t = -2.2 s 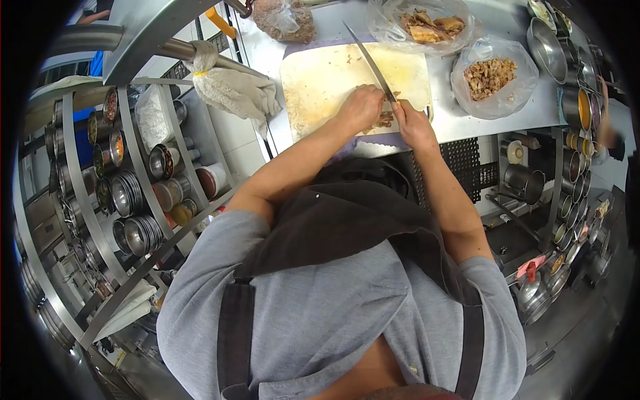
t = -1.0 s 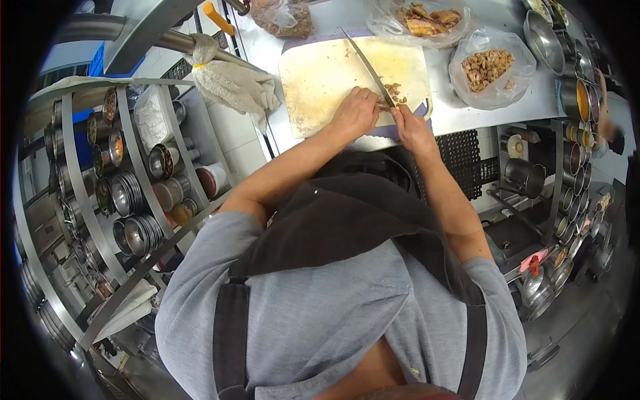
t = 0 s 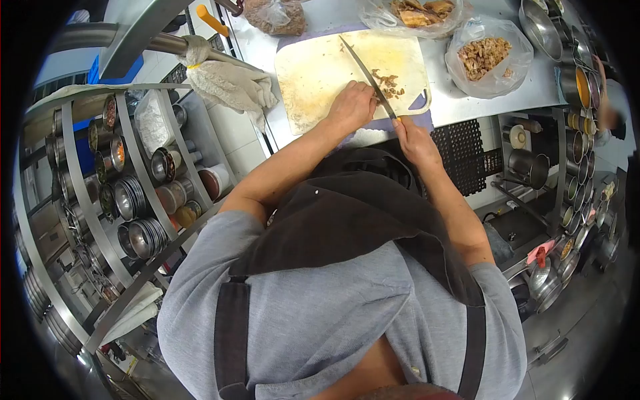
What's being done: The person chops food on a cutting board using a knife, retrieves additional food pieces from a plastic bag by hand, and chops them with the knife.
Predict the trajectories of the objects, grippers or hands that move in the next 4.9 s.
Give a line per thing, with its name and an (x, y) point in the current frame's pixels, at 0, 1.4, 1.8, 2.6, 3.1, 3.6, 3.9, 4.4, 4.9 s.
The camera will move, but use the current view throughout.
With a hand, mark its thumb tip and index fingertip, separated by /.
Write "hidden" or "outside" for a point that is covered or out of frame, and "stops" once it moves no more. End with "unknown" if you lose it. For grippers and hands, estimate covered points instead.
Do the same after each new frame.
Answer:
chef's knife with orange handle: (379, 93) (377, 73) (387, 68) (376, 56) (383, 63) (371, 81) (372, 79) (369, 90) (382, 95)
bunch of cooked meat strips and bits: (385, 87) (378, 93) (377, 91) (373, 92) (375, 93) (381, 93) (380, 92) (384, 89) (386, 86)
left hand: (373, 98)/(371, 93) (367, 77)/(367, 78) (364, 79)/(369, 75) (365, 85)/(363, 79) (365, 86)/(368, 80) (363, 112)/(361, 101) (364, 113)/(362, 103) (366, 112)/(363, 102) (369, 101)/(367, 92)
right hand: (396, 117)/(401, 121) (390, 94)/(393, 93) (399, 93)/(401, 97) (387, 82)/(391, 82) (397, 86)/(398, 93) (385, 106)/(390, 105) (386, 104)/(391, 104) (385, 109)/(389, 110) (399, 117)/(402, 119)

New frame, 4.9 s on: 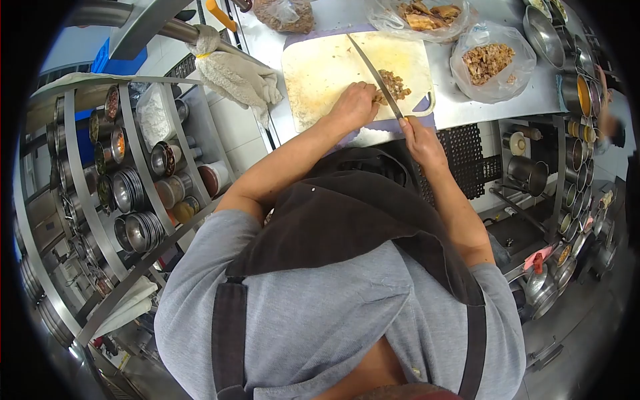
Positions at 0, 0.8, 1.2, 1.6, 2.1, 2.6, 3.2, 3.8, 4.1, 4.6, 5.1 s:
chef's knife with orange handle: (387, 95) (382, 84) (375, 87) (376, 84) (372, 87) (421, 100) (411, 128) (392, 126) (378, 116) (501, 144) (421, 119)
bunch of cooked meat strips and bits: (391, 87) (391, 86) (392, 86) (391, 87) (392, 86) (394, 89) (385, 90) (383, 87) (365, 75) (504, 55) hidden
left hand: (374, 101)/(372, 92) (373, 99)/(373, 95) (374, 99)/(373, 96) (368, 101)/(367, 96) (367, 100)/(366, 97) (387, 100)/(390, 81) (383, 82)/(383, 74) (394, 86)/(388, 69) (367, 63)/(367, 54) (514, 43)/(515, 40) (323, 65)/(323, 61)
right hand: (403, 118)/(406, 120) (395, 106)/(399, 110) (388, 106)/(393, 110) (391, 105)/(395, 109) (384, 107)/(390, 108) (425, 130)/(428, 130) (414, 159)/(421, 151) (395, 156)/(403, 137) (381, 142)/(388, 124) (481, 174)/(492, 160) (434, 159)/(436, 136)

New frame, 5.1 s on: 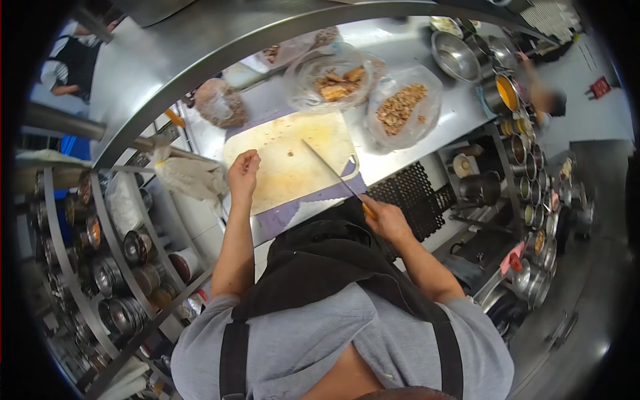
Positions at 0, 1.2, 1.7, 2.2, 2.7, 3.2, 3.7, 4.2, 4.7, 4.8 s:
chef's knife with orange handle: (345, 183) (324, 156) stops
clear plastic bag of large meat pieces: (333, 80) (333, 80) (333, 80) (333, 80) (355, 66) (351, 73) (344, 74) (347, 74) (350, 76) (353, 75)
left hand: (257, 154)/(257, 150) (415, 111)/(420, 94) (392, 124)/(397, 114) (390, 99)/(395, 90) (391, 52)/(391, 43) (364, 72)/(360, 64) (341, 46)/(338, 42) (380, 102)/(385, 99) (368, 84)/(372, 82) (374, 80)/(373, 75)
right hand: (367, 214)/(363, 194) (450, 129)/(456, 110) (451, 125)/(450, 105) (461, 138)/(459, 127) (400, 219)/(404, 213) (396, 245)/(401, 246) (398, 224)/(403, 224) (399, 224)/(404, 223) (393, 245)/(396, 245) (395, 243)/(396, 244)

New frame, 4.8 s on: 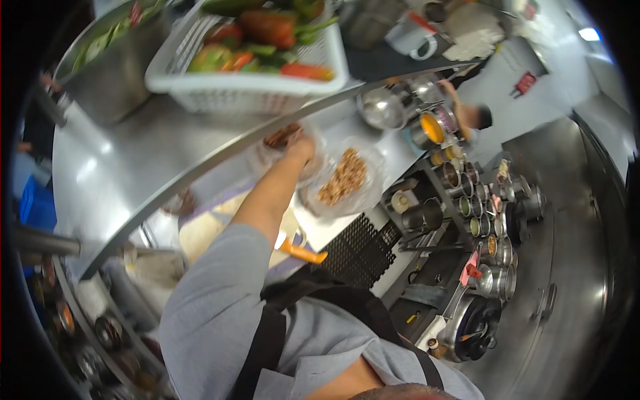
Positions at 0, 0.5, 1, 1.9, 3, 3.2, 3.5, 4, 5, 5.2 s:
chef's knife with orange handle: (280, 239) (280, 239) (280, 239) (280, 239) (266, 236) (282, 236) (286, 245) (297, 247) (293, 246) (291, 245)
browned meat piece with skin: hidden hidden hidden (264, 146) (231, 245) (230, 252) (262, 241) (267, 238) stops
clear plastic bag of large meat pieces: (288, 148) (289, 148) (284, 145) (278, 151) (286, 184) stops
left hand: (307, 149)/(306, 143) (307, 151)/(303, 139) (298, 151)/(298, 143) (269, 157)/(268, 147) (218, 251)/(219, 242) (219, 266)/(222, 255) (246, 253)/(251, 243) (262, 242)/(261, 238) stops
right hand: (354, 293)/(355, 293) (361, 291)/(359, 289) (358, 287)/(360, 283) (347, 288)/(353, 284) (301, 254)/(291, 236) (312, 255)/(305, 236) (307, 269)/(306, 253) (307, 266)/(307, 251) (301, 262)/(300, 246) (299, 261)/(298, 245)

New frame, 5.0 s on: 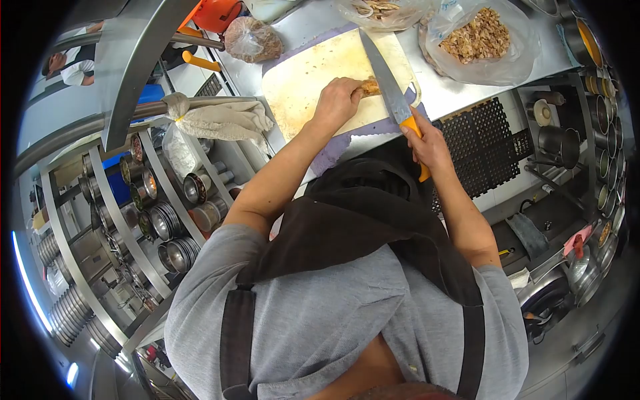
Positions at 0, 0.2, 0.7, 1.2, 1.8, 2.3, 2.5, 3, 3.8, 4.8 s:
chef's knife with orange handle: (397, 102) (394, 100) (390, 100) (387, 107) (380, 101) (376, 99) (374, 96) (376, 100) (386, 115) (374, 113)
browned meat piece with skin: (369, 88) (369, 88) (368, 90) (367, 87) (363, 87) (357, 83) (354, 82) (357, 83) (363, 86) (346, 80)
left hand: (360, 91)/(360, 84) (359, 91)/(361, 85) (360, 90)/(361, 85) (361, 91)/(359, 88) (354, 96)/(350, 95) (353, 94)/(352, 95) (352, 96)/(350, 95) (352, 96)/(351, 86) (351, 96)/(351, 88) (343, 99)/(344, 94)
right hand: (404, 126)/(409, 107) (402, 125)/(407, 105) (398, 129)/(402, 112) (396, 135)/(401, 118) (388, 127)/(393, 104) (385, 123)/(388, 101) (383, 120)/(387, 96) (387, 125)/(390, 102) (400, 140)/(400, 116) (388, 140)/(389, 115)

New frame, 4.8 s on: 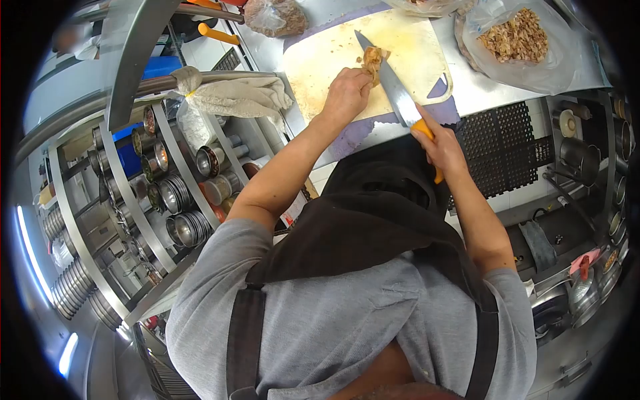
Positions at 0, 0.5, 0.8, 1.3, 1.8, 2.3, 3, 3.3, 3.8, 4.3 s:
chef's knife with orange handle: (401, 101) (394, 91) (408, 114) (402, 109) (398, 110) (427, 99) (418, 88) (405, 87) (395, 71) (395, 77)
browned meat piece with skin: (373, 63) (371, 63) (376, 66) (373, 66) (374, 65) (334, 50) (334, 63) stops
pale pink slice of meat: hidden hidden hidden hidden hidden (370, 66) (398, 82) stops
left hand: (369, 82)/(371, 78) (365, 85)/(364, 80) (365, 85)/(364, 82) (365, 85)/(367, 79) (366, 84)/(365, 77) (344, 59)/(339, 48) (383, 73)/(383, 64) (384, 74)/(383, 69) (385, 68)/(385, 64) (381, 75)/(379, 72)
right hand: (413, 131)/(417, 105) (405, 119)/(408, 94) (424, 144)/(425, 119) (419, 139)/(420, 112) (419, 137)/(416, 109) (449, 141)/(452, 119) (437, 120)/(440, 118) (427, 114)/(432, 109) (413, 92)/(418, 90) (411, 101)/(417, 100)

